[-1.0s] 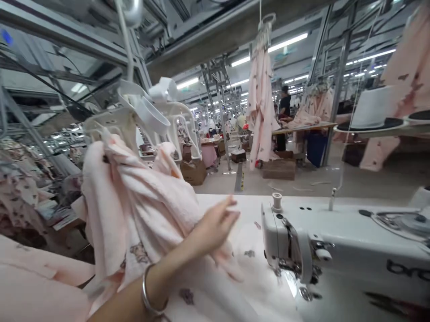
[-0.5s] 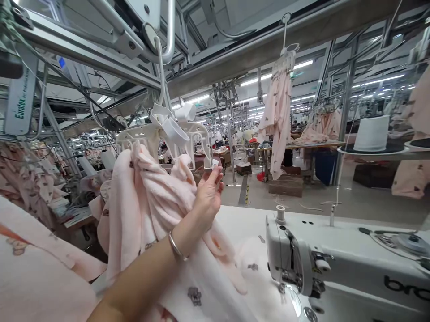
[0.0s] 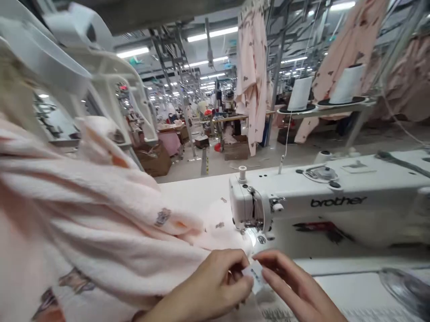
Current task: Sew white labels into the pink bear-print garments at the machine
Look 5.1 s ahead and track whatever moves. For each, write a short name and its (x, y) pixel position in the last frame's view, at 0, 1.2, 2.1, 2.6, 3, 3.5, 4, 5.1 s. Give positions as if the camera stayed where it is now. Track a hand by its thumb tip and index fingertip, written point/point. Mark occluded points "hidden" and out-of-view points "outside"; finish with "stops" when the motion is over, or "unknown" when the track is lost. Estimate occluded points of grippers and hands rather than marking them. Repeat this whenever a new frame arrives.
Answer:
pink bear-print garment: (101, 233) (101, 233) (160, 230) (168, 227) (169, 226) (168, 227) (166, 228) (164, 225)
small white label: (254, 276) (249, 262) (243, 246) (249, 254) stops
left hand: (252, 284)/(247, 287) (245, 253)/(238, 259) (236, 241)/(238, 244) (246, 249)/(243, 254) (244, 251)/(243, 256) (244, 251)/(242, 255) (243, 252)/(242, 255) (243, 297)/(249, 263)

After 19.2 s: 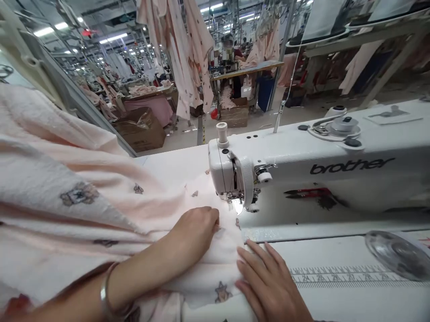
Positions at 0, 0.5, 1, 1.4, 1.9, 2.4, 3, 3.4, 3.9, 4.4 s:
pink bear-print garment: (104, 215) (104, 214) (115, 212) (118, 212) (119, 212) (119, 212) (111, 210) (114, 207) stops
left hand: (212, 224)/(213, 231) (224, 214)/(224, 217) (228, 220)/(226, 225) (225, 219)/(223, 224) (224, 219)/(223, 224) (224, 219)/(223, 223) (222, 263)/(229, 232) (221, 261)/(229, 232) stops
right hand: (245, 276)/(238, 268) (231, 249)/(237, 242) (232, 251)/(236, 229) (232, 250)/(235, 228) (232, 249)/(234, 229) (232, 249)/(235, 229) (233, 250)/(235, 230) (232, 250)/(240, 227) (233, 249)/(235, 227) (234, 249)/(235, 230)

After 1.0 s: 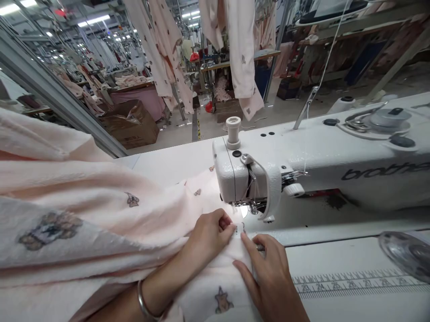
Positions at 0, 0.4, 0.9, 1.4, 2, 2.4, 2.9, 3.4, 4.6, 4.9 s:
pink bear-print garment: (101, 228) (104, 227) (105, 227) (106, 227) (95, 226) (98, 222) (99, 223) (99, 221) stops
small white label: (237, 228) (235, 230) (235, 230) (235, 229) (235, 230) (235, 229) (235, 229) (236, 229) (229, 217) (229, 215)
left hand: (234, 226)/(231, 231) (230, 224)/(228, 230) (229, 224)/(227, 229) (228, 225)/(227, 229) (230, 276)/(236, 240) (228, 273)/(235, 239) (229, 271)/(238, 240) (228, 272)/(239, 239) (224, 253)/(233, 224) (225, 249)/(232, 222)
right hand: (240, 261)/(243, 235) (240, 261)/(242, 235) (240, 259)/(241, 236) (241, 260)/(242, 236) (242, 261)/(243, 238) (241, 261)/(248, 235) (242, 260)/(243, 235) (243, 261)/(243, 238) (244, 235)/(236, 220) (243, 233)/(235, 218)

